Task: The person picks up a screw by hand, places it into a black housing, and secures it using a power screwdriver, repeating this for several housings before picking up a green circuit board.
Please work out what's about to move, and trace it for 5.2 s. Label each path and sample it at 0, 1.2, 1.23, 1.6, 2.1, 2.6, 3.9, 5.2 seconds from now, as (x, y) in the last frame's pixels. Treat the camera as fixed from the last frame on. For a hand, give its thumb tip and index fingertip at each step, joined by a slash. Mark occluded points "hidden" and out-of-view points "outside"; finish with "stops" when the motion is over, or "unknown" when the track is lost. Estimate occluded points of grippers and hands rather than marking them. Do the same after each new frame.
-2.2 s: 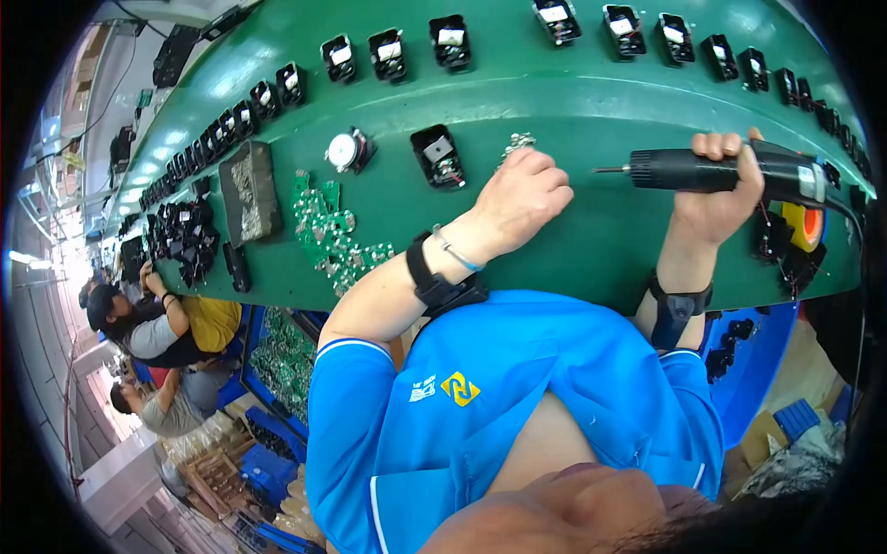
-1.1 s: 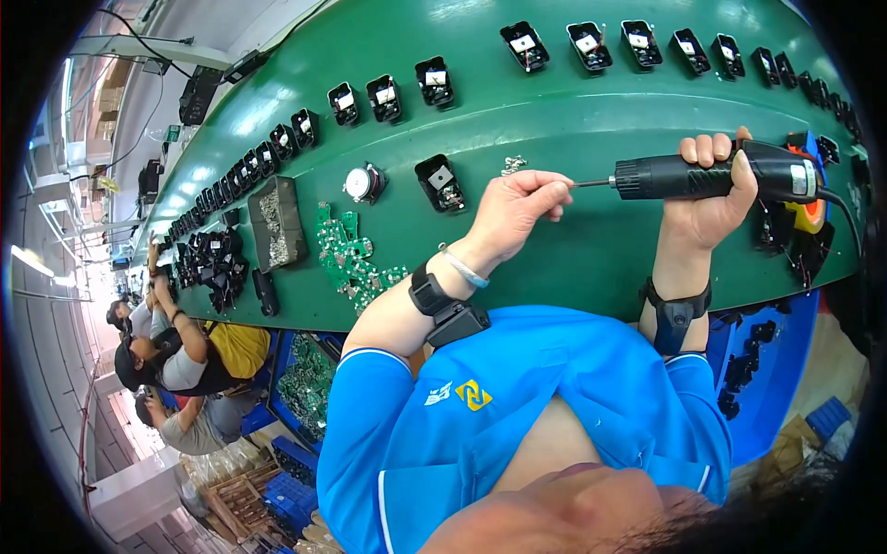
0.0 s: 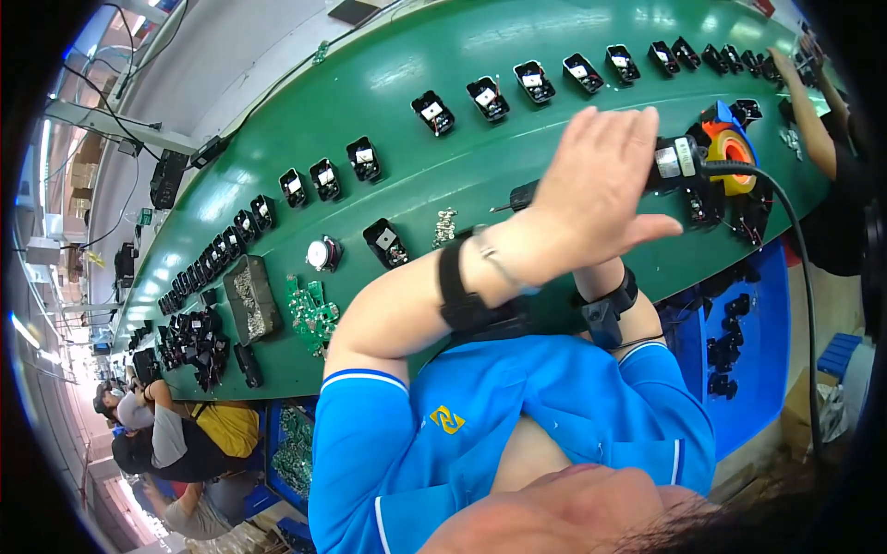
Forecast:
black power screwdriver: (663, 166) (588, 182) (580, 182) (502, 179) (456, 194) (447, 198) (510, 178) (525, 157)
black housing with metal plate: (385, 244) (385, 244) (385, 244) (396, 243) (414, 252) (411, 252) (387, 225) (344, 150)
left hand: (670, 227)/(653, 114) (407, 286)/(350, 224) (408, 283)/(352, 223) (421, 264)/(367, 213) (442, 276)/(386, 214) (441, 275)/(385, 211) (417, 246)/(375, 184) (421, 222)/(422, 219)
right hand: (599, 155)/(617, 130) (599, 154)/(608, 125) (591, 153)/(599, 123) (517, 150)/(510, 107) (458, 178)/(453, 131) (450, 184)/(443, 139) (533, 156)/(531, 91) (547, 128)/(539, 76)

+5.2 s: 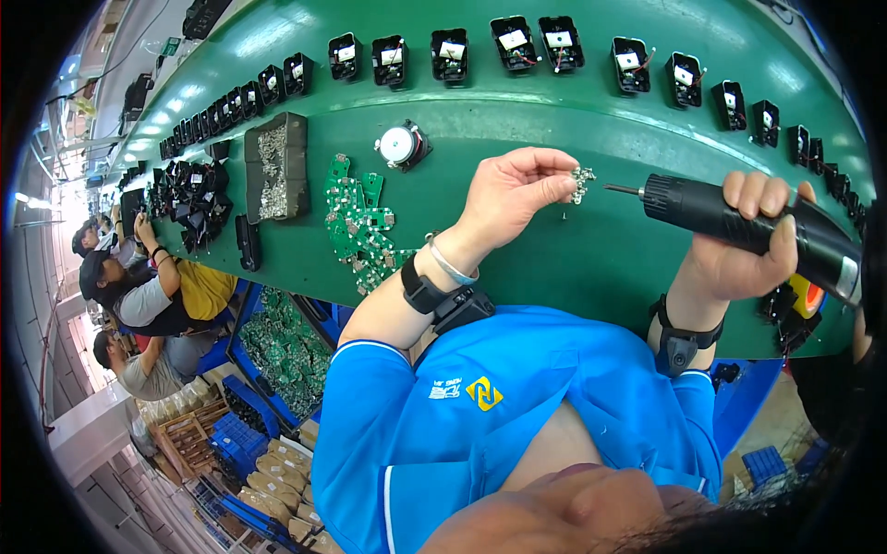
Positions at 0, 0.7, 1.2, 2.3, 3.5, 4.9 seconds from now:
black power screwdriver: (748, 226) (751, 194) (767, 173) (679, 38) (650, 22) (758, 135)
black housing with metal plate: (560, 43) (560, 43) (560, 43) (563, 56) (553, 64) (488, 58)
left hand: (568, 178)/(568, 173) (587, 154)/(596, 165) (580, 118)/(562, 70) (576, 105)/(552, 9) (560, 97)/(545, 13) (601, 107)/(615, 109)
right hand: (788, 231)/(807, 176) (796, 207)/(807, 147) (817, 195)/(828, 132) (681, 18)/outside (613, 3)/outside (819, 158)/(814, 101)

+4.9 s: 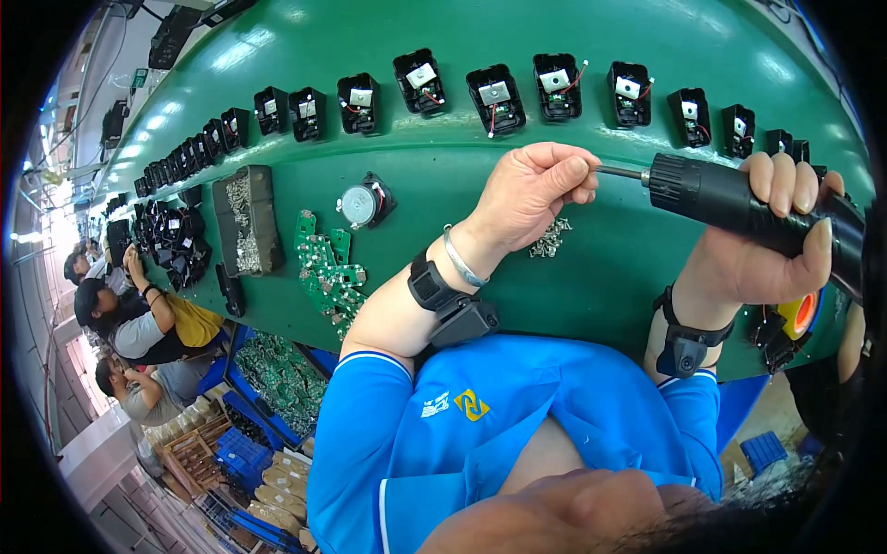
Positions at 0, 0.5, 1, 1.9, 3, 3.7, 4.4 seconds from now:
black power screwdriver: (759, 211) (750, 208) (722, 99) (674, 71) (741, 214) (760, 227) (764, 256)
left hand: (578, 163)/(595, 161) (585, 162)/(597, 173) (540, 118)/(538, 51) unknown
right hand: (825, 248)/(835, 178) (809, 246)/(827, 170) (749, 80)/(760, 52) (665, 39)/(690, 15) (766, 209)/(784, 158) (806, 238)/(814, 181) (812, 290)/(836, 226)

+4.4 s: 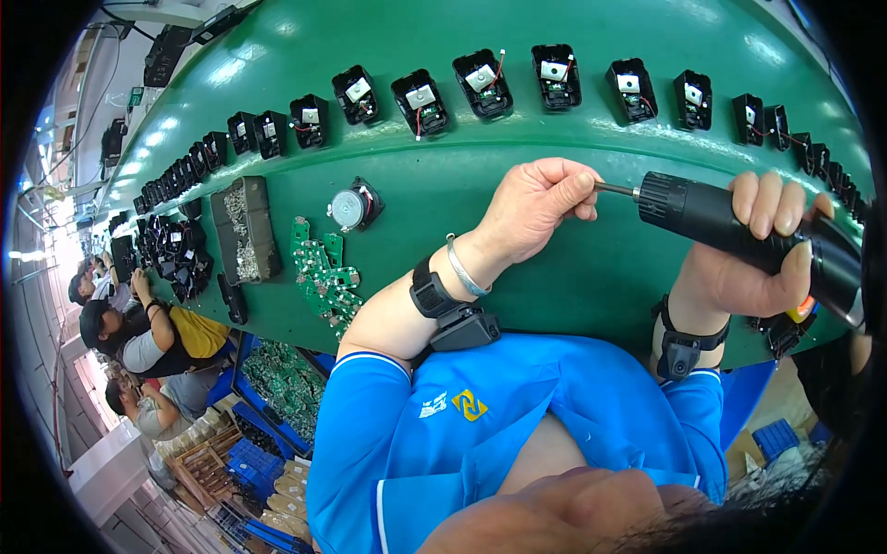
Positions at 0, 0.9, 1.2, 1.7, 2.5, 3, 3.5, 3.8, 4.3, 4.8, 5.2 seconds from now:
black power screwdriver: (751, 231) (691, 73) (678, 62) (673, 60) (637, 48) (732, 180) (742, 185) (740, 186) (756, 197) (767, 213) (764, 211)
left hand: (584, 178)/(598, 186) (554, 112)/(547, 47) (555, 113)/(546, 53) (550, 113)/(543, 54) (539, 111)/(533, 52) (546, 220)/(551, 209) (544, 213)/(544, 209) (538, 206)/(548, 195) (581, 189)/(584, 185) (590, 164)/(599, 158) (592, 169)/(601, 157)
right hand: (805, 263)/(826, 192) (695, 44)/(718, 19) (675, 33)/(701, 12) (669, 31)/(696, 9) (593, 27)/outside (762, 174)/(783, 122) (772, 182)/(783, 126) (777, 176)/(783, 122) (801, 204)/(806, 148) (824, 248)/(833, 184) (820, 243)/(831, 180)

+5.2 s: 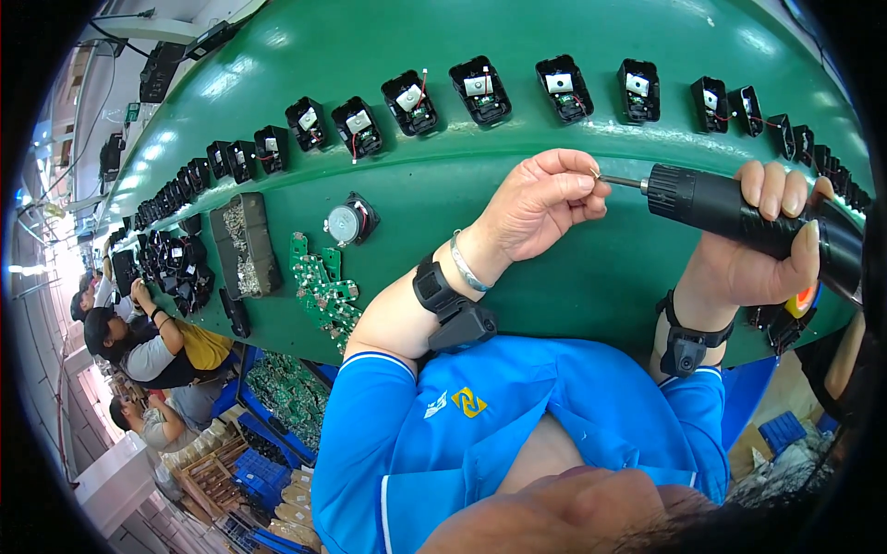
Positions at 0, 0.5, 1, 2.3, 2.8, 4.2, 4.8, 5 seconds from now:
black power screwdriver: (757, 216) (764, 233) (763, 248) (685, 73) (669, 67) (774, 216) (765, 205) (763, 208)
left hand: (582, 178)/(591, 166) (587, 172)/(598, 174) (589, 179)/(606, 190) (553, 127)/(537, 62) (552, 125)/(536, 63) (602, 201)/(605, 193) (603, 149)/(617, 163) (609, 154)/(618, 169)
right hand: (814, 247)/(826, 182) (822, 271)/(837, 201) (819, 295)/(843, 218) (679, 40)/(701, 12) (658, 38)/(680, 8) (816, 231)/(829, 182) (825, 239)/(837, 181) (819, 243)/(835, 181)

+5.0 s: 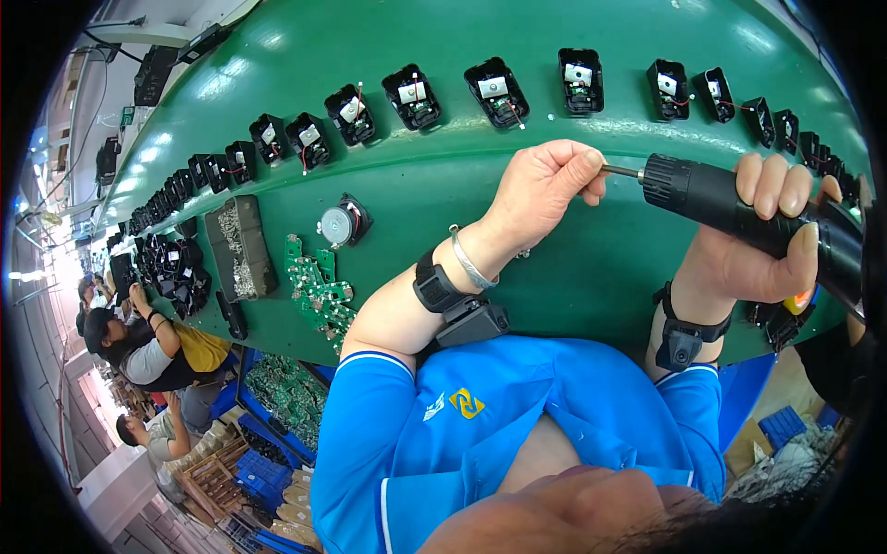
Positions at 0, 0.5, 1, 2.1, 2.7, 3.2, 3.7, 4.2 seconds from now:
black power screwdriver: (754, 211) (744, 115) (710, 97) (673, 102) (730, 168) (729, 218) (774, 256) (771, 258)
left hand: (593, 154)/(603, 168) (570, 114)/(565, 42) (567, 134)/(562, 71) (560, 130)/(549, 76) (521, 124)/(532, 70) (529, 241)/(525, 237) (610, 192)/(621, 189) (626, 187)/(633, 198)
right hand: (813, 249)/(832, 183) (765, 93)/(785, 77) (705, 72)/(727, 48) (635, 80)/(670, 48) (786, 166)/(785, 139) (761, 218)/(780, 163) (828, 295)/(841, 239) (822, 305)/(844, 239)

